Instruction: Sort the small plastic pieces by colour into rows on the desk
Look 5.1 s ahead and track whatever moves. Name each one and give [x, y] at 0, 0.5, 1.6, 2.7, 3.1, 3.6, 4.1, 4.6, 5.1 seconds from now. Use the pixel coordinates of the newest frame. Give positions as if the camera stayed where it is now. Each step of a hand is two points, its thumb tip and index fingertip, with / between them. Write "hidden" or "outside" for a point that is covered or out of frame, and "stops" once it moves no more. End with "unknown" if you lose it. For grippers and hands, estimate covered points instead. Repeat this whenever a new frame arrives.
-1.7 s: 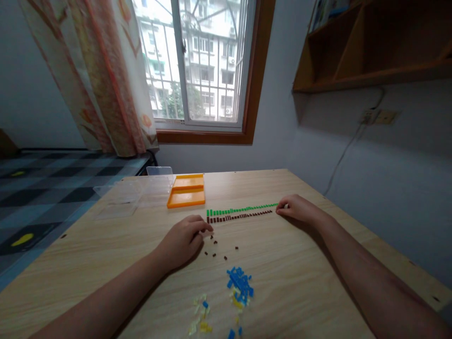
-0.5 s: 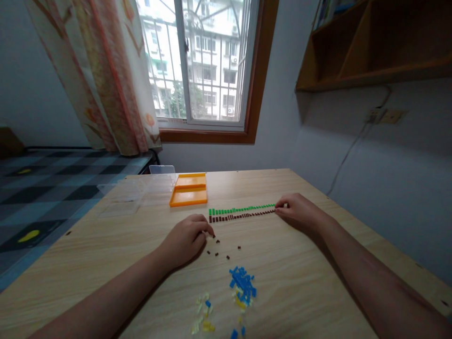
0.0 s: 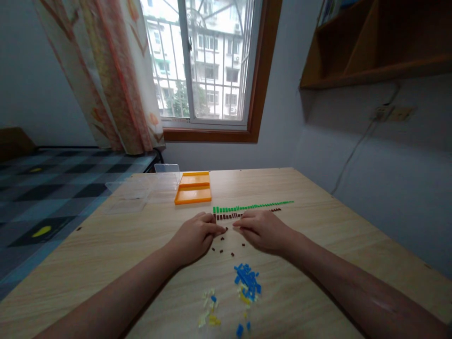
small brown plastic piece: [226, 229] [238, 231] [287, 203] [282, 208] [282, 208] [282, 208] hidden hidden hidden
small brown plastic piece: [222, 238] [222, 238] [222, 238] [222, 238] [222, 238] [222, 239] [230, 237] stops
left hand: [214, 232]/[226, 234] [208, 232]/[221, 230] [212, 230]/[221, 232] [209, 231]/[219, 233] [209, 231]/[219, 232] [211, 238]/[220, 245] [216, 236]/[229, 241] [213, 234]/[226, 240] [211, 229]/[224, 231]
right hand: [241, 229]/[234, 230] [240, 231]/[239, 234] [288, 204]/[286, 206] [284, 208]/[281, 209] [284, 208]/[282, 209] [248, 227]/[244, 228] [238, 240]/[235, 244] [234, 237]/[234, 239] [235, 233]/[236, 237]

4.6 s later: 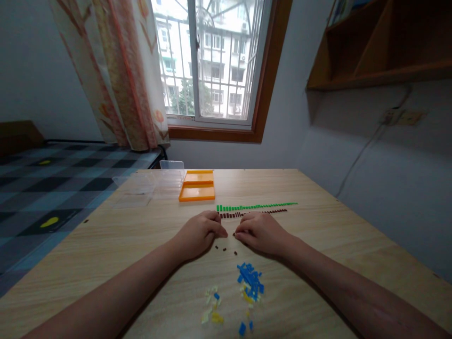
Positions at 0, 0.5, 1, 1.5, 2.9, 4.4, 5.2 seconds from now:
small brown plastic piece: [234, 234] [235, 232] [291, 205] [288, 209] [289, 211] hidden hidden
small brown plastic piece: [246, 244] [246, 244] [246, 244] [246, 244] [246, 244] [296, 200] [292, 208]
left hand: [216, 231]/[229, 239] [215, 226]/[227, 230] [211, 224]/[224, 227] [210, 224]/[221, 229] [216, 249]/[220, 249] [219, 238]/[220, 243] [219, 238]/[220, 242]
right hand: [237, 236]/[237, 238] [238, 231]/[239, 236] [292, 204]/[292, 207] [289, 209]/[287, 210] [248, 240]/[244, 244] [294, 202]/[293, 205] [291, 210]/[297, 213]

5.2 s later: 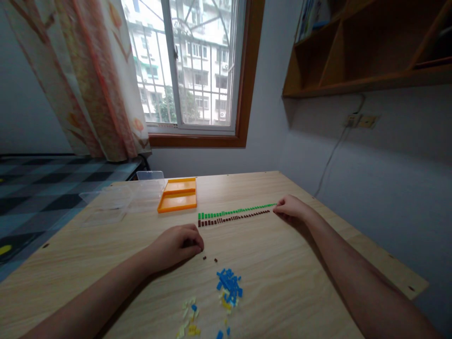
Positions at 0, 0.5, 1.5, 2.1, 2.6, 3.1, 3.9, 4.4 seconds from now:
small brown plastic piece: hidden hidden [210, 250] [214, 251] [224, 251] [243, 216] [274, 209] [273, 209]
left hand: [200, 249]/[201, 253] [200, 249]/[201, 254] [205, 248]/[210, 246] [203, 240]/[208, 239] [205, 249]/[206, 252] [204, 261]/[207, 261] [202, 261]/[203, 261] [205, 261]/[204, 260]
right hand: [273, 212]/[278, 215] [271, 211]/[277, 214] [225, 242]/[219, 245] [216, 251]/[213, 254] [228, 250]/[224, 251] [247, 220]/[245, 222] [275, 209]/[278, 214] [273, 211]/[278, 214]

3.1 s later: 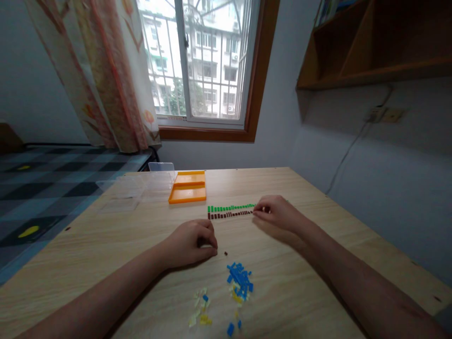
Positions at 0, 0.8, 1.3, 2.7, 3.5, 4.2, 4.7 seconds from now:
small brown plastic piece: [253, 211] [284, 205] [282, 206] [282, 208] hidden hidden hidden
small brown plastic piece: [215, 251] [214, 252] [216, 252] [214, 252] [287, 218] [285, 205] [285, 206]
left hand: [214, 253]/[216, 253] [211, 252]/[213, 253] [215, 253]/[214, 251] [210, 244]/[200, 240] stops
right hand: [256, 215]/[254, 217] [285, 206]/[288, 210] [283, 208]/[287, 211] [224, 257]/[215, 256] [291, 221]/[297, 226] [288, 207]/[285, 209] [288, 207]/[286, 210]

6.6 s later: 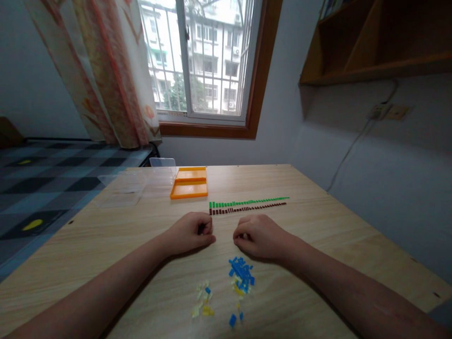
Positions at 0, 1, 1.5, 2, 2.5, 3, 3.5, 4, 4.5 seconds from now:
small brown plastic piece: [234, 242] [288, 202] [285, 201] [286, 201] [288, 204] hidden hidden hidden hidden
left hand: [213, 239]/[202, 236] [212, 237]/[201, 235] [211, 237]/[201, 235] [211, 237]/[201, 235] [217, 243]/[205, 241] [212, 284]/[205, 263] [207, 295]/[208, 266] [209, 287]/[208, 266] [205, 289]/[207, 266]
right hand: [238, 241]/[236, 244] [288, 202]/[293, 208] [286, 203]/[289, 205] [287, 201]/[290, 205] [253, 240]/[250, 244] [246, 270]/[255, 265] [245, 261]/[254, 262] stops

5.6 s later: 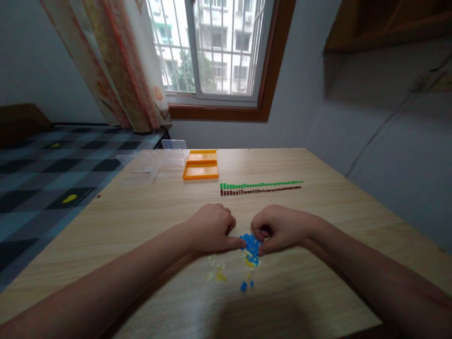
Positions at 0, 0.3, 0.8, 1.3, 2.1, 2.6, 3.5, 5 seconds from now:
pile of blue plastic pieces: [251, 246] [248, 234] [247, 231] stops
left hand: [244, 246]/[224, 239] [244, 234]/[224, 236] [247, 237]/[225, 237] [248, 243]/[226, 238] [243, 253]/[225, 241] [244, 264]/[228, 241] [229, 234]/[218, 227] [239, 228]/[220, 228]
right hand: [262, 253]/[267, 244] [254, 241]/[264, 236] [251, 246]/[262, 235] [255, 252]/[265, 239] [252, 242]/[264, 237] [249, 257]/[263, 242] [248, 242]/[263, 238] [255, 262]/[270, 246]

